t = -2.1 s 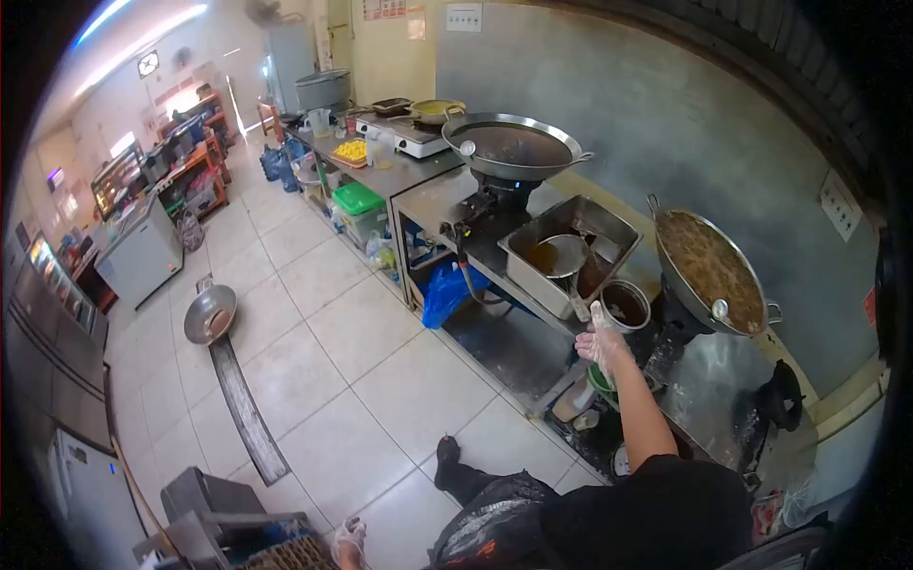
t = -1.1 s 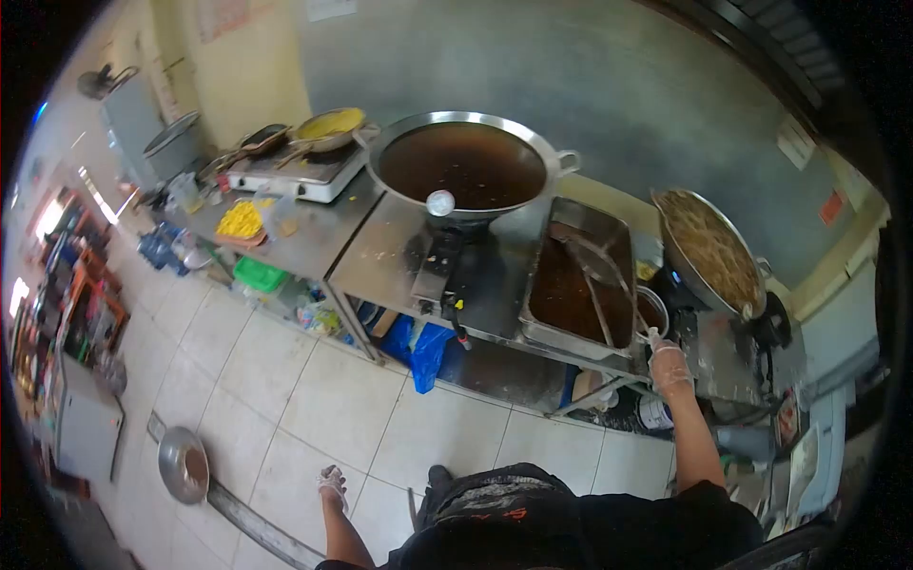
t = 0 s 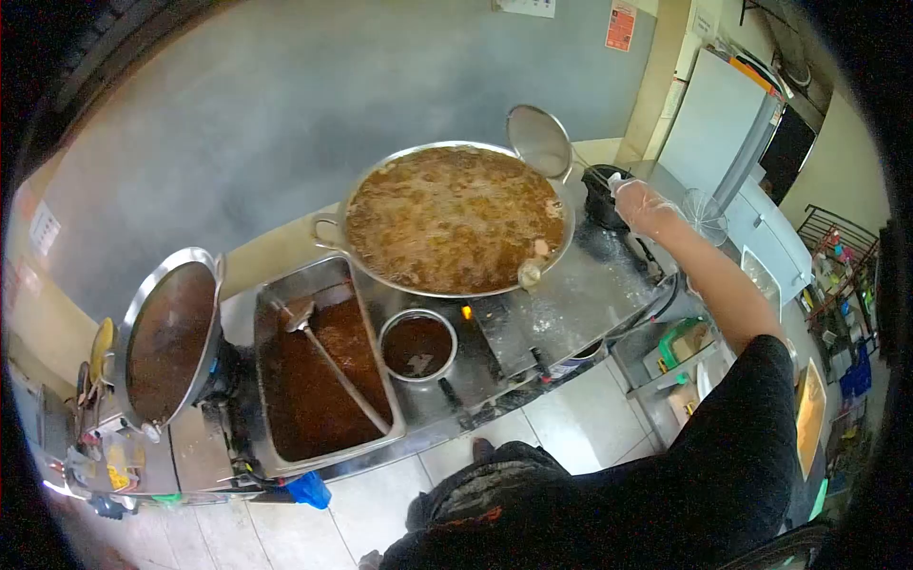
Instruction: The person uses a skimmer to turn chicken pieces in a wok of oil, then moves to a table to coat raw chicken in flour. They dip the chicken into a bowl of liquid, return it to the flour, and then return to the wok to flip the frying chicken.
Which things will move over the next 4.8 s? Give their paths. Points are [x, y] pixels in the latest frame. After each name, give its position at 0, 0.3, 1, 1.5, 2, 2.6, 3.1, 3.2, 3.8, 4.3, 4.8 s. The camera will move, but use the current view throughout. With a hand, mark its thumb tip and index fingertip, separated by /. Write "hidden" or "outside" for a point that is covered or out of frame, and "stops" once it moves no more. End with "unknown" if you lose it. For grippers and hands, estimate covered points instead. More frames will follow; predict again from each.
fine-mesh metal skimmer: [551, 148] [567, 216] [502, 214] [488, 207] [485, 174] [546, 140] [534, 224] [507, 230] [480, 218] [480, 206] [500, 181]
left hand: [375, 542]/[376, 539] [391, 529]/[394, 526] [396, 511]/[396, 509] [391, 505]/[392, 503] [383, 506]/[384, 505] [376, 504]/[376, 503] [397, 516]/[395, 515] [398, 518]/[397, 516] [392, 515]/[391, 514] [393, 520]/[392, 520] [396, 521]/[395, 521]
right hand: [622, 202]/[623, 193] [611, 221]/[619, 227] [542, 218]/[549, 224] [530, 216]/[539, 221] [566, 204]/[568, 201] [635, 196]/[633, 186] [574, 221]/[584, 225] [559, 224]/[567, 230] [527, 220]/[535, 227] [535, 214]/[543, 223] [585, 208]/[583, 204]

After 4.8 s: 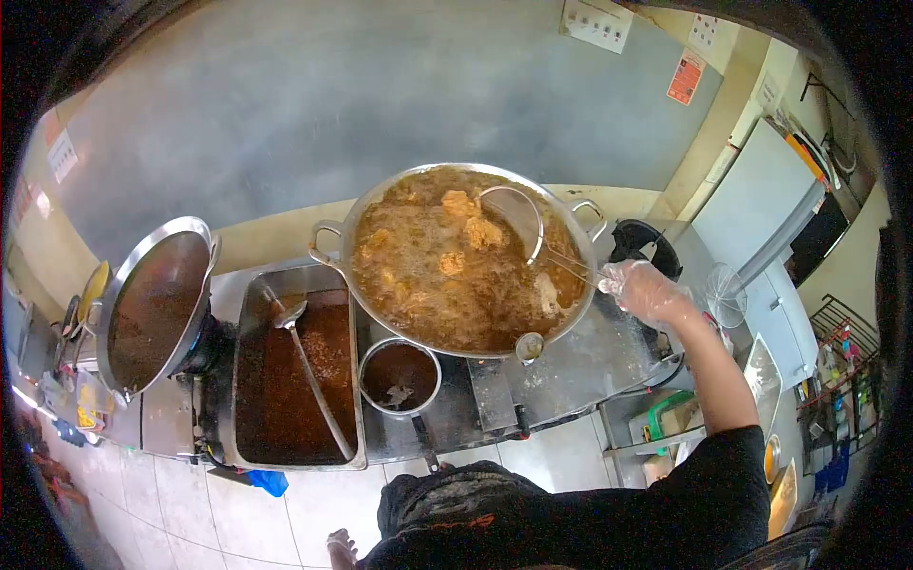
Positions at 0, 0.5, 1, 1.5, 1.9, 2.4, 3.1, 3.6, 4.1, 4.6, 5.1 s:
fine-mesh metal skimmer: [525, 234] [589, 194] [561, 292] [517, 267] [499, 256] [538, 233] [551, 232] [543, 182] [592, 199] [550, 166] [493, 215]
right hand: [610, 287]/[609, 281] [674, 291]/[674, 278] [603, 302]/[615, 313] [553, 287]/[565, 298] [569, 292]/[571, 291] [624, 307]/[624, 295] [666, 351]/[660, 331] [652, 296]/[645, 279] [666, 304]/[662, 289] [620, 283]/[615, 265] [575, 359]/[569, 351]

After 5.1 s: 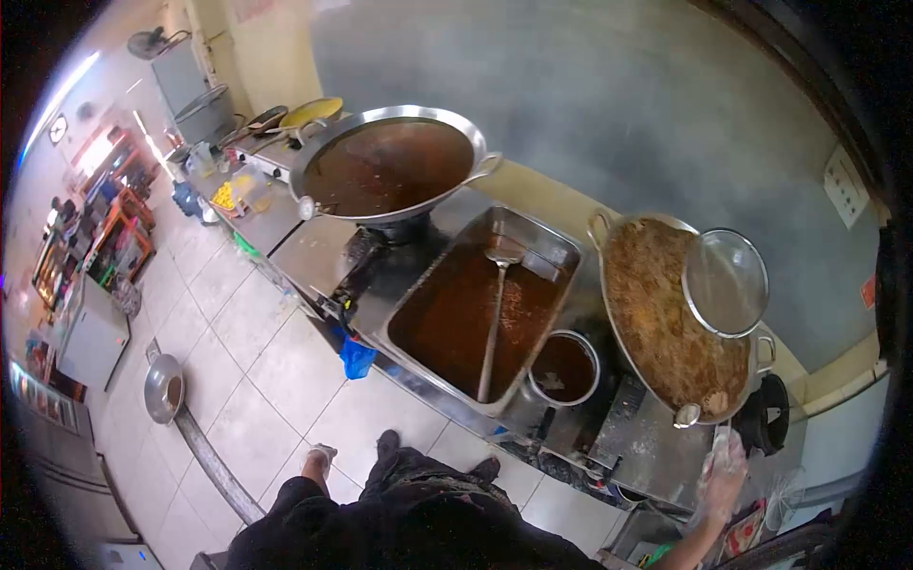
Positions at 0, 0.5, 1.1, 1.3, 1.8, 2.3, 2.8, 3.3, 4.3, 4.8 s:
fine-mesh metal skimmer: [725, 302] [532, 297] [489, 296] [489, 296] [489, 296] hidden hidden hidden hidden hidden
left hand: [335, 451]/[329, 452] [281, 398]/[282, 398] [299, 409]/[297, 410] [312, 385]/[312, 387] [443, 469]/[440, 464] outside outside outside outside outside
right hand: [723, 442]/[720, 434] [479, 403]/[501, 383] [408, 509]/[418, 508] [417, 550]/[420, 554] outside outside outside outside outside outside

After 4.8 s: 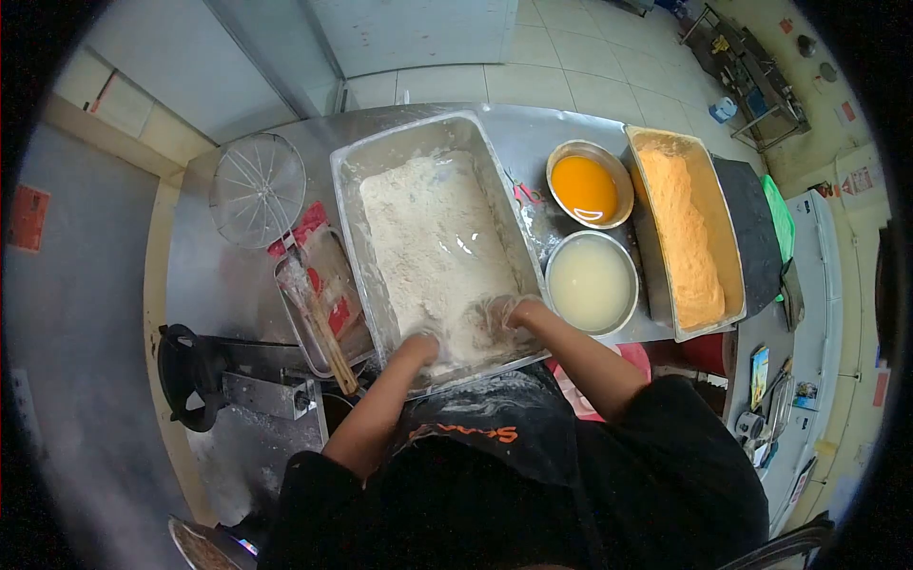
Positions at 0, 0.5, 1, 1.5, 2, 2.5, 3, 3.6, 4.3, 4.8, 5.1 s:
left hand: [443, 352]/[437, 336] [431, 332]/[430, 325] [444, 346]/[436, 336] [441, 314]/[428, 291] [437, 347]/[434, 335] [435, 329]/[434, 321] [449, 350]/[436, 332] [437, 339]/[432, 333] [452, 343]/[439, 318] [441, 341]/[433, 327] [449, 343]/[436, 328]
right hand: [491, 328]/[490, 314] [481, 324]/[483, 310] [481, 333]/[483, 327] [474, 299]/[475, 284] [484, 341]/[482, 332] [484, 324]/[481, 317] [482, 338]/[484, 329] [484, 317]/[477, 304] [488, 322]/[483, 312] [483, 322]/[472, 300] [493, 333]/[480, 326]

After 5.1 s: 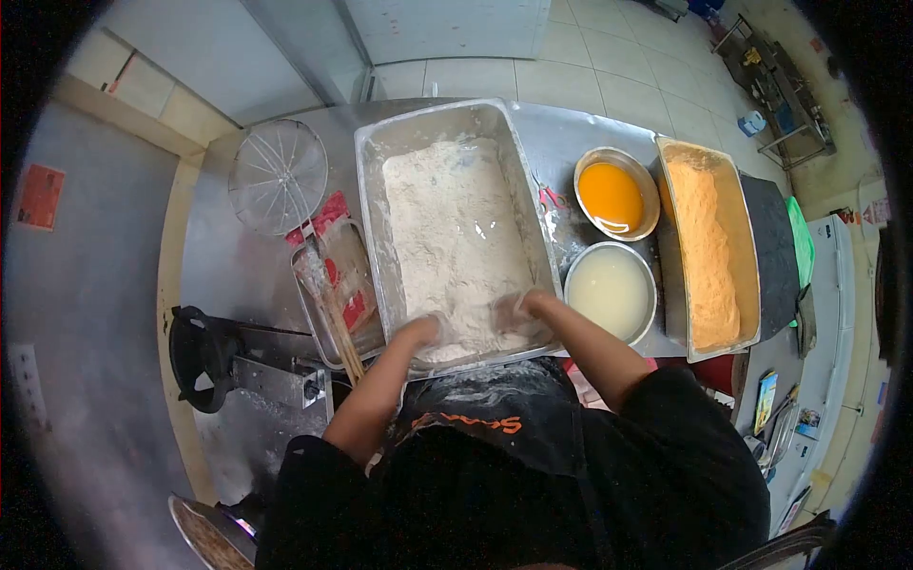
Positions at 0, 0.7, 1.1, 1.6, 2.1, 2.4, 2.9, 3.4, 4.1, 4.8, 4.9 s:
flour-coated chicken piece: hidden hidden [493, 264] [483, 257] [465, 249] [462, 259] [478, 241] [479, 228] [460, 241] [448, 165] [448, 165]
left hand: [463, 344]/[451, 327] [467, 317]/[448, 285] [459, 322]/[446, 299] [455, 283]/[443, 272] [451, 267]/[440, 259] [451, 269]/[442, 260] [450, 304]/[430, 278] [507, 296]/[501, 281] [347, 342]/[309, 307] [411, 299]/[393, 269] [428, 296]/[412, 269]
right hand: [508, 337]/[496, 329] [481, 291]/[482, 278] [493, 274]/[491, 270] [490, 264]/[477, 258] [465, 253]/[458, 246] [461, 261]/[458, 256] [474, 243]/[475, 240] [473, 224]/[481, 217] [481, 232]/[486, 223] [499, 299]/[488, 278] [499, 301]/[488, 277]

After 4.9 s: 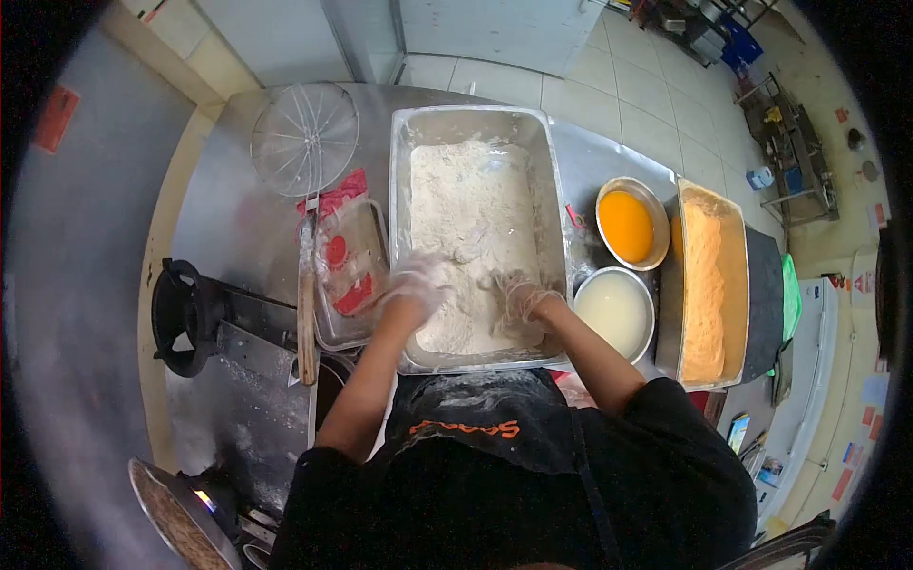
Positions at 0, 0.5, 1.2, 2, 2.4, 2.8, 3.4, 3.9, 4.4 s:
left hand: [448, 291]/[435, 262] [455, 339]/[456, 325] [488, 215]/[479, 198] [422, 167]/[419, 148] [460, 298]/[459, 279] [492, 191]/[484, 164] [477, 291]/[477, 268] [455, 280]/[460, 264] [476, 339]/[480, 319]
right hand: [507, 307]/[499, 282] [504, 332]/[501, 303] [505, 226]/[520, 203] [421, 202]/[421, 185] [490, 312]/[482, 285] [520, 190]/[516, 177] [497, 300]/[491, 285] [520, 308]/[525, 295] [561, 448]/[566, 435]

